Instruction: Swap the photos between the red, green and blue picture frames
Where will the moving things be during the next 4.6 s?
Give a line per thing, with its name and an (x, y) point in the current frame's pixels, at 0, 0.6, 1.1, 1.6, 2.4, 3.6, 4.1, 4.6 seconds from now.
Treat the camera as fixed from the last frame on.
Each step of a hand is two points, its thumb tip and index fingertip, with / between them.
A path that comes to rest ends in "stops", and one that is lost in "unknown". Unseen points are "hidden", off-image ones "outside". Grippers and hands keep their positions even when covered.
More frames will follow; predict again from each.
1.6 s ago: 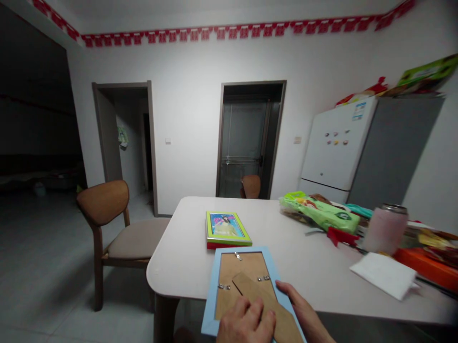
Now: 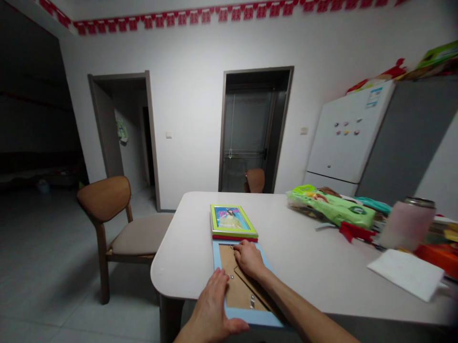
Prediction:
light blue picture frame: (242, 277) (247, 279) (246, 279) (251, 288) (252, 280) (260, 286) (263, 292) (263, 292)
brown backing board of blue frame: (241, 276) (246, 278) (246, 279) (247, 273) (194, 272) (189, 272) stops
pink portrait photo with cream back: hidden hidden hidden hidden (249, 277) (224, 281) (212, 248) (267, 273)
left hand: (243, 332)/(231, 277) (241, 330)/(227, 269) (242, 331)/(226, 269) (234, 282)/(225, 258) (186, 268)/(184, 251) (212, 310)/(208, 281) (208, 270)/(212, 258) (243, 297)/(227, 267)
right hand: (236, 251)/(234, 251) (226, 269)/(227, 270) (254, 306)/(248, 301) (250, 276)/(242, 265) (271, 271)/(268, 255) (280, 271)/(277, 266) (239, 272)/(233, 277) (274, 260)/(261, 248)

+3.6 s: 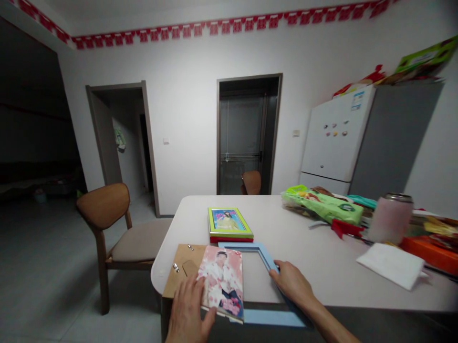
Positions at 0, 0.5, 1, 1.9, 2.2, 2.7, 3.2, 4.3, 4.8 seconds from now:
light blue picture frame: (254, 281) (249, 279) (249, 279) (249, 279) (249, 279) (249, 279) (246, 279) (241, 276) (240, 277)
brown backing board of blue frame: (186, 270) (186, 270) (186, 270) (186, 270) (190, 269) (242, 275) (245, 276) (241, 275) (241, 276)
pink portrait photo with cream back: (222, 280) (209, 248) (262, 270) (246, 278) (251, 277) stops
left hand: (210, 307)/(206, 280) (205, 268)/(209, 258) (239, 292)/(224, 266) (215, 328)/(214, 280) (174, 298)/(177, 272) (239, 311)/(236, 281) (256, 335)/(247, 300) (243, 325)/(237, 303) (240, 327)/(235, 303)
right hand: (274, 268)/(272, 264) (234, 269)/(229, 275) (267, 257)/(256, 247) (244, 262)/(244, 250) (191, 294)/(193, 273) (267, 294)/(251, 279) (269, 298)/(256, 282) (258, 288)/(246, 281) (251, 298)/(240, 297)

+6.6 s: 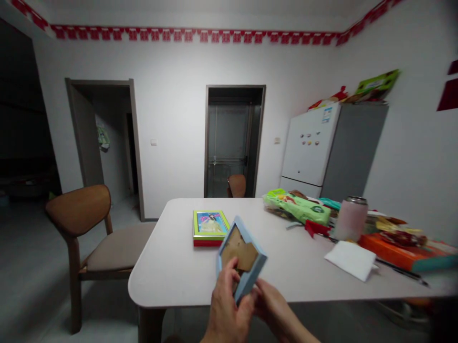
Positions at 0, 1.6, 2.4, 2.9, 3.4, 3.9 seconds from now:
light blue picture frame: (240, 259) (280, 264) stops
lime green picture frame: (211, 225) (208, 229) (224, 280) (220, 284) (217, 283) (215, 283)
right hand: (252, 274)/(244, 274) (212, 249)/(210, 245) unknown

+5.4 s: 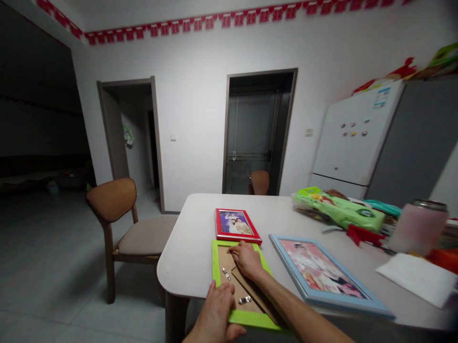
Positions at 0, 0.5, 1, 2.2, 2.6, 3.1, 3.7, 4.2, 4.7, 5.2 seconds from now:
lime green picture frame: (243, 280) (242, 277) (250, 287) (257, 279) (260, 281) stops
brown backing board of green frame: (243, 279) (241, 275) (231, 262) (188, 270) stops
blue photo of woman in gown: hidden hidden hidden (253, 272) (220, 264) (221, 277) (222, 273) (234, 264) (261, 275) (260, 277)
left hand: (241, 338)/(240, 296) (242, 332)/(240, 299) (218, 264)/(212, 250) (288, 315)/(277, 276) (209, 274)/(208, 253) (199, 295)/(198, 275) (219, 315)/(226, 279) (231, 267)/(232, 256) (246, 319)/(242, 281) (250, 323)/(246, 287)
right hand: (233, 251)/(230, 250) (249, 285)/(244, 277) (237, 265)/(233, 256) (275, 268)/(272, 244) (282, 272)/(279, 259) (280, 277)/(277, 274) (232, 268)/(225, 263) (250, 258)/(241, 254) (269, 260)/(258, 254) (269, 263)/(261, 264)

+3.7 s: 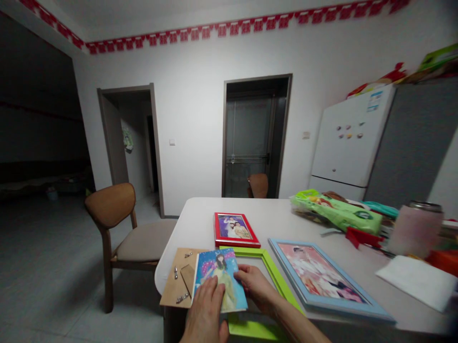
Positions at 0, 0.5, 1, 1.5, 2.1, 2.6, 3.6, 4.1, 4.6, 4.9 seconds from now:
brown backing board of green frame: (185, 276) (185, 276) (185, 276) (185, 276) (185, 276) (193, 269) (254, 285) (254, 285) (251, 283) (250, 284)
blue photo of woman in gown: (220, 280) (231, 270) (259, 282) (258, 284) (254, 286) (257, 285) hidden hidden hidden hidden
left hand: (218, 324)/(225, 286) (228, 273)/(230, 262) (245, 328)/(241, 288) (248, 332)/(244, 294) (211, 329)/(212, 283) (189, 301)/(190, 276) outside/(252, 308) outside/(246, 295) (252, 341)/(245, 302) outside/(245, 310)
right hand: (230, 274)/(223, 269) (247, 264)/(238, 259) (267, 266)/(256, 259) (267, 269)/(259, 270) (248, 271)/(247, 264) (212, 293)/(204, 267) (269, 284)/(259, 277) (269, 277)/(267, 286) (263, 311)/(252, 316) (267, 319)/(254, 321)

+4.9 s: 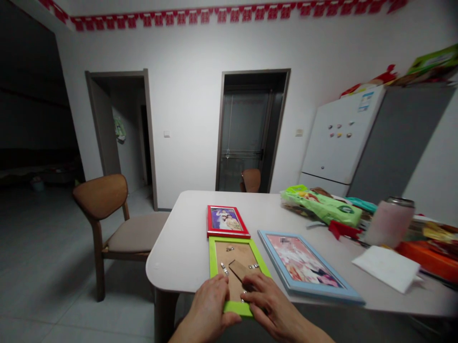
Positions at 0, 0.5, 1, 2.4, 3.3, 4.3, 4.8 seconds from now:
lime green picture frame: (239, 272) (239, 275) (239, 277) (239, 281) (296, 246) (304, 258) (304, 258)
red frame with purple photo: (227, 220) (227, 220) (227, 220) (227, 220) (227, 220) (227, 219) (223, 237)
brown backing board of green frame: (238, 271) (238, 273) (238, 276) (240, 280) hidden hidden hidden
blue photo of woman in gown: hidden hidden hidden hidden (294, 245) (302, 256) (302, 256)
left hand: (238, 325)/(233, 295) (235, 328)/(229, 284) (235, 334)/(229, 298) (232, 309)/(237, 300) (286, 261)/(271, 241) (230, 243)/(225, 241) (215, 242)/(214, 238)
right hand: (252, 303)/(241, 305) (231, 272)/(226, 277) (228, 262)/(223, 262) (238, 241)/(237, 246) (321, 253)/(318, 243) (233, 238)/(228, 227) (227, 264)/(221, 252)

